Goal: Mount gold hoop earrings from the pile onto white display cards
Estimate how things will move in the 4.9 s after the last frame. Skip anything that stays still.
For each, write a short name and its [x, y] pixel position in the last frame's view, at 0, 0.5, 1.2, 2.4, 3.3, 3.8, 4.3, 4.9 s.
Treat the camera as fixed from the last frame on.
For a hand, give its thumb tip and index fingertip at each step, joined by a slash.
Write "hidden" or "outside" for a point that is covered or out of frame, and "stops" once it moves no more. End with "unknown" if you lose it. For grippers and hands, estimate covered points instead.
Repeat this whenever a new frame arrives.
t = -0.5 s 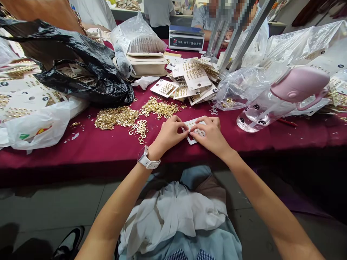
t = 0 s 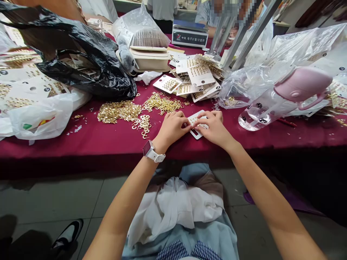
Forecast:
right hand: [194, 126]/[192, 129] [195, 107]/[190, 108] [190, 104]/[187, 106] [188, 104]/[186, 105] [188, 104]/[186, 106] [188, 106]/[186, 107] [195, 122]/[193, 123] [193, 121]/[191, 124]

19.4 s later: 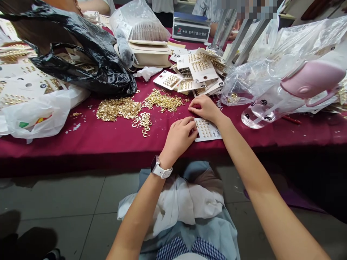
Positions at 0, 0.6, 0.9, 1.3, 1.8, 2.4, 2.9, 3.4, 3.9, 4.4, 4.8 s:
right hand: [189, 109]/[189, 111] [191, 107]/[192, 109] [201, 125]/[201, 126] [200, 128]/[200, 129] [198, 129]/[199, 131] [197, 129]/[198, 131] [199, 130]/[199, 131] [200, 128]/[200, 131] stops

